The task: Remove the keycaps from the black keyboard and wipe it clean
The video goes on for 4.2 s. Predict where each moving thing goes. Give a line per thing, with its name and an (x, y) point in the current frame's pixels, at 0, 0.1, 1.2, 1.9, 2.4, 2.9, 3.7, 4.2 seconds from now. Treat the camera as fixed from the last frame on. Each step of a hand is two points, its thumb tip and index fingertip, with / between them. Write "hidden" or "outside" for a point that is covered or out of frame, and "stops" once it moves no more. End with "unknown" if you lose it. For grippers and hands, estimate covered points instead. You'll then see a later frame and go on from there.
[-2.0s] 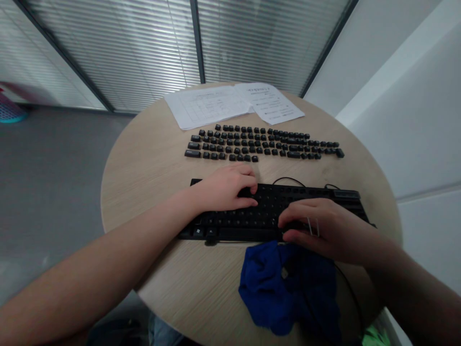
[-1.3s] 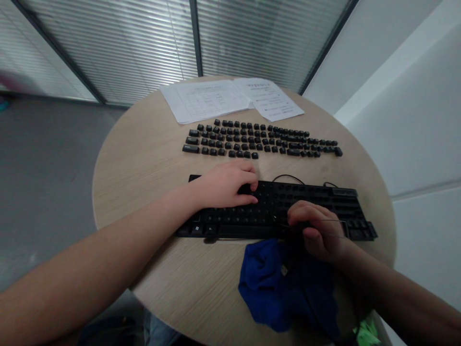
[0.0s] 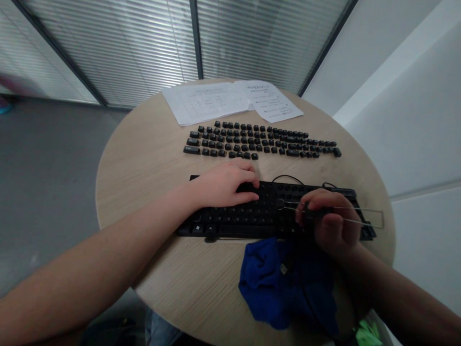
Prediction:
keycap puller with black handle and metal ends: (321, 210) (323, 207) (325, 220) (289, 208) hidden hidden (361, 197) (334, 211)
black keycap: (279, 205) (279, 192) (257, 184) (258, 182) (268, 162) (259, 157) stops
left hand: (257, 197)/(256, 191) (261, 193)/(266, 185) (258, 192)/(261, 186) (260, 191)/(251, 172) (250, 169)/(244, 170) (238, 179)/(237, 184) (244, 182)/(234, 192) (245, 181)/(241, 185)
right hand: (325, 218)/(309, 211) (320, 213)/(309, 207) (326, 231)/(307, 224) (268, 194)/(260, 181) (266, 166)/(264, 162) (259, 160)/(258, 157) (364, 171)/(339, 192) (318, 220)/(312, 216)

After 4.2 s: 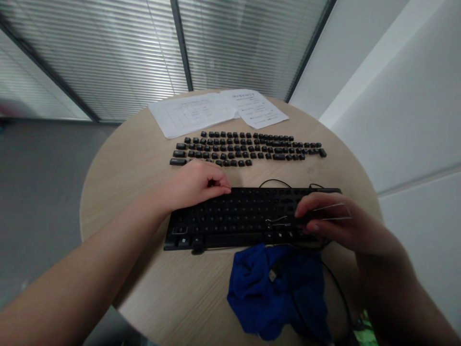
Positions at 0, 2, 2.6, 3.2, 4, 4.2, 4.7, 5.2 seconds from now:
keycap puller with black handle and metal ends: (314, 215) (301, 217) (301, 218) (298, 198) (299, 214) (299, 216) (297, 219) (293, 222)
left hand: (231, 191)/(227, 195) (188, 172)/(194, 179) (182, 139)/(171, 204) (238, 178)/(219, 205) (247, 222)/(255, 198) (250, 222)/(257, 197) (252, 221)/(258, 192) (252, 220)/(258, 192)
right hand: (299, 226)/(296, 221) (290, 219)/(291, 225) (297, 218)/(292, 220) (302, 206)/(293, 203) (291, 216)/(290, 225) (290, 216)/(289, 225) (286, 221)/(290, 230) (282, 222)/(285, 232)

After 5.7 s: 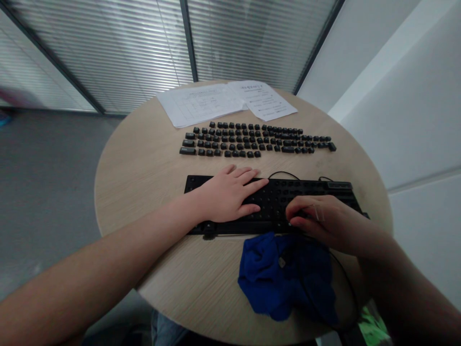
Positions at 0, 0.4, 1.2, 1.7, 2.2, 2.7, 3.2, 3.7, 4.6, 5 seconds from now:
keycap puller with black handle and metal ends: (301, 216) (300, 218) (317, 210) (309, 187) (296, 188) (296, 190) (311, 185) (282, 209) hidden hidden
black keycap: hidden (278, 215) (278, 202) (256, 177) (250, 175) (248, 172) (242, 161) (257, 189) (267, 153) (263, 153)
left hand: (260, 208)/(266, 181) (260, 209)/(266, 181) (259, 205)/(267, 180) (257, 189)/(265, 181) (253, 186)/(252, 184) (251, 182)/(245, 179) (245, 168)/(247, 162) (259, 199)/(264, 198) (235, 168)/(233, 177) (236, 172)/(237, 180)
right hand: (288, 218)/(288, 223) (286, 224)/(287, 221) (303, 216)/(300, 211) (291, 195)/(279, 192) (295, 195)/(272, 193) (289, 196)/(269, 194) (302, 192)/(280, 180) (265, 194)/(258, 190) (268, 157)/(266, 155) (264, 156)/(261, 154)

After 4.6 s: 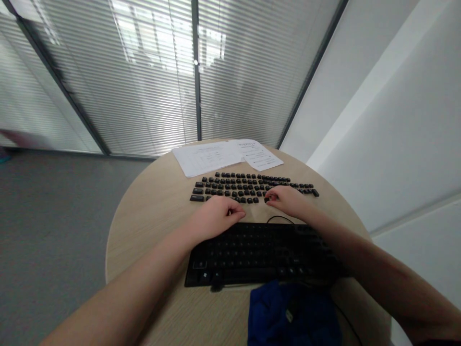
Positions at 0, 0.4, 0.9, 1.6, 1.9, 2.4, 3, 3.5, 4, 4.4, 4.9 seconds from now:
keycap puller with black handle and metal ends: hidden hidden hidden (317, 236) (326, 235) (321, 249) (316, 249) (312, 251) (314, 256) stops
left hand: (243, 214)/(241, 222) (244, 217)/(244, 224) (247, 223)/(249, 228) (249, 229)/(252, 224) (245, 234)/(251, 226) (246, 243)/(255, 229) (245, 249)/(256, 233) (246, 249)/(256, 232) (246, 249)/(256, 233) (247, 255)/(255, 234) (248, 260)/(256, 237)
right hand: (268, 202)/(266, 200) (264, 201)/(261, 199) (266, 195)/(265, 195) (318, 238)/(315, 241) (339, 232)/(320, 236) (316, 250)/(312, 256) (307, 247)/(309, 258) (303, 249)/(308, 259) (300, 261)/(304, 264) (300, 265)/(303, 264) (302, 265)/(305, 264)

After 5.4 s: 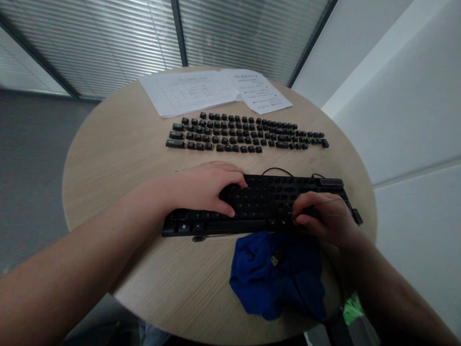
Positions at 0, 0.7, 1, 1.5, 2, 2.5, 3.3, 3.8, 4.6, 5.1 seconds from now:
keycap puller with black handle and metal ends: (309, 211) (314, 211) (308, 217) (314, 216) (307, 222) (290, 205) hidden hidden (332, 202) (324, 203)
black keycap: (284, 214) (269, 195) (259, 197) (247, 181) (251, 187) (262, 185) (264, 149) stops
left hand: (233, 213)/(244, 190) (257, 199)/(266, 182) (261, 204)/(262, 199) (251, 190)/(249, 187) (251, 195)/(263, 179) (253, 195)/(264, 175) (234, 171)/(233, 178) (232, 169)/(232, 176) (234, 188)/(241, 181) (235, 209)/(253, 191)
right hand: (296, 219)/(299, 217) (304, 218)/(297, 218) (292, 225)/(283, 224) (308, 233)/(293, 227) (294, 209)/(278, 199) (271, 190)/(262, 183) (265, 151)/(262, 149) (288, 130)/(281, 137) (324, 191)/(321, 205) (313, 191)/(321, 214)

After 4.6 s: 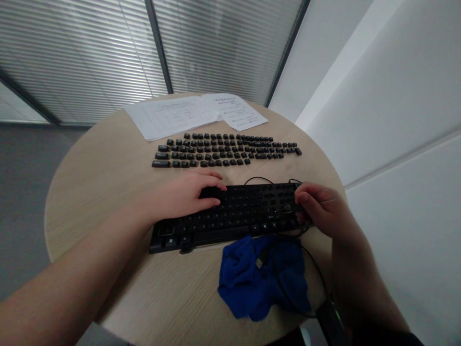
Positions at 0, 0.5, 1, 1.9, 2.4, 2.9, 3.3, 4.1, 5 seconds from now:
keycap puller with black handle and metal ends: (303, 203) (296, 204) (290, 206) (292, 205) (290, 212) (295, 212) (298, 214) (301, 213) (317, 202)
left hand: (219, 200)/(225, 193) (222, 220)/(237, 202) (223, 220)/(238, 202) (224, 221)/(239, 203) (224, 221)/(239, 202) (236, 231)/(250, 218) (234, 229)/(249, 221) stops
right hand: (293, 194)/(296, 207) (286, 195)/(296, 214) (282, 201)/(294, 218) (282, 200)/(289, 216) (277, 208)/(289, 223) (285, 219)/(283, 216) (288, 221)/(286, 217) (300, 214)/(297, 212) (311, 205)/(306, 202)

